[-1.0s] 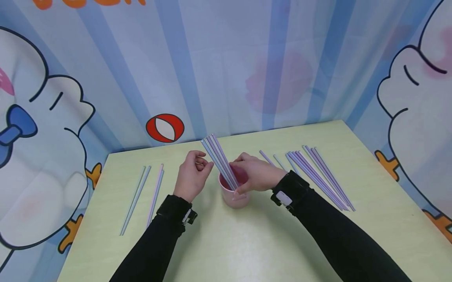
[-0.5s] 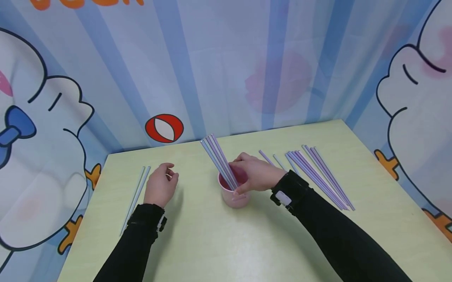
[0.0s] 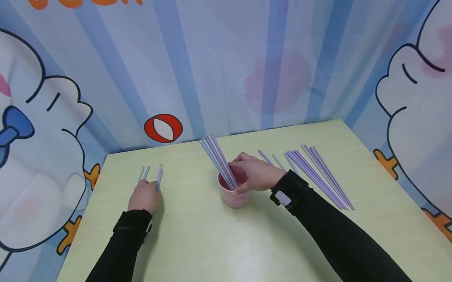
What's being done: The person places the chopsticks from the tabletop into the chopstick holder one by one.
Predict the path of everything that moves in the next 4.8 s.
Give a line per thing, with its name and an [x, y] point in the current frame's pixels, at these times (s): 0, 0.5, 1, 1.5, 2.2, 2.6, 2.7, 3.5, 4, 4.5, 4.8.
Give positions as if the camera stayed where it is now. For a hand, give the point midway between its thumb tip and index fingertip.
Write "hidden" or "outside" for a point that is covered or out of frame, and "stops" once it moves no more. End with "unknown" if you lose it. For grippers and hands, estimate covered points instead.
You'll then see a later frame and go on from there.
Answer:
blue chopstick: [156, 194] [156, 195] [157, 205] [162, 217] [169, 188] [165, 156] [167, 150] [191, 147] [206, 159] [213, 162] [214, 165]
left hand: [163, 185] [164, 188] [167, 189] [172, 189] [169, 161] [157, 140] [158, 135] [185, 135] [199, 144] [208, 152] [210, 155]

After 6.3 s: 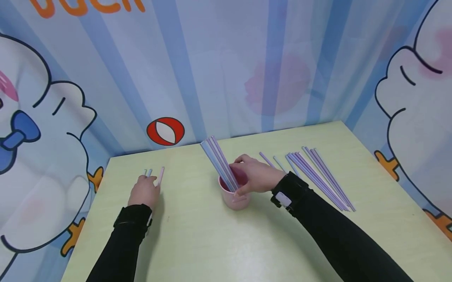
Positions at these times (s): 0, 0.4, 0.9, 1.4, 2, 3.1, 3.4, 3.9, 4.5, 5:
pink chopstick: [155, 200] [155, 200] [155, 200] [160, 202] [171, 193] [180, 145] [190, 147] [204, 156] [211, 164] [214, 167]
left hand: [163, 178] [164, 182] [166, 183] [168, 185] [173, 173] [177, 136] [187, 137] [200, 145] [210, 158] [214, 164]

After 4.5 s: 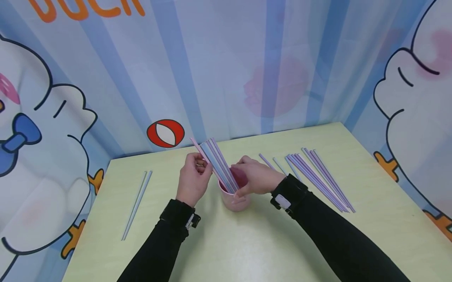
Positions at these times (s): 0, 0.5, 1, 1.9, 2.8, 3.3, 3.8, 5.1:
blue chopstick: [138, 205] [138, 205] [138, 205] [138, 205] [142, 205] [153, 212] [162, 215] [177, 153]
left hand: [209, 159] [214, 165] [215, 166] [156, 180] [154, 187] [163, 194] [169, 187] [170, 139]

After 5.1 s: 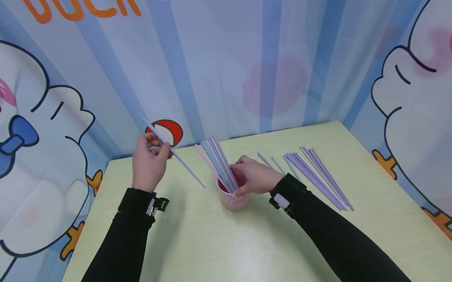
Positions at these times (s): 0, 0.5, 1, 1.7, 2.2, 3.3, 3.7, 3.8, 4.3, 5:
blue chopstick: [174, 154] [184, 151] [196, 156] [207, 165] [211, 168] [214, 169] hidden hidden hidden hidden
left hand: [168, 139] [176, 137] [188, 143] [203, 155] [209, 159] [195, 164] [162, 174] [156, 177] [144, 184] [149, 190]

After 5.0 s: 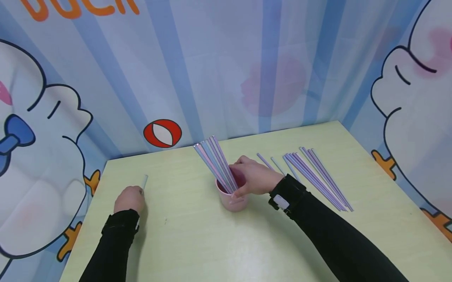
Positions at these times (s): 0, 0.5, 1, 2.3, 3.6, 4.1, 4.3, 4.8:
pale green chopstick: [136, 209] [147, 215] [161, 196] [194, 153] [211, 169] hidden hidden hidden
left hand: [148, 191] [157, 192] [164, 173] [185, 139] [208, 163] [217, 173] [224, 178] [237, 178]
right hand: [229, 180] [229, 180] [229, 180] [229, 180] [229, 179] [229, 178] [228, 179] [235, 173]

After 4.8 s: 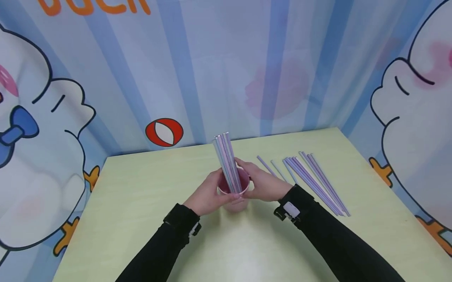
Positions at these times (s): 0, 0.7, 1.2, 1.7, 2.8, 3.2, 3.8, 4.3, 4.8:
pale green chopstick: [331, 183] [331, 183] [331, 183] [329, 184] [327, 168] [300, 148] [255, 126] [244, 142] [242, 155]
right hand: [236, 174] [286, 162] [316, 164] [315, 166] [313, 154] [291, 130] [255, 117] [244, 130] [241, 143]

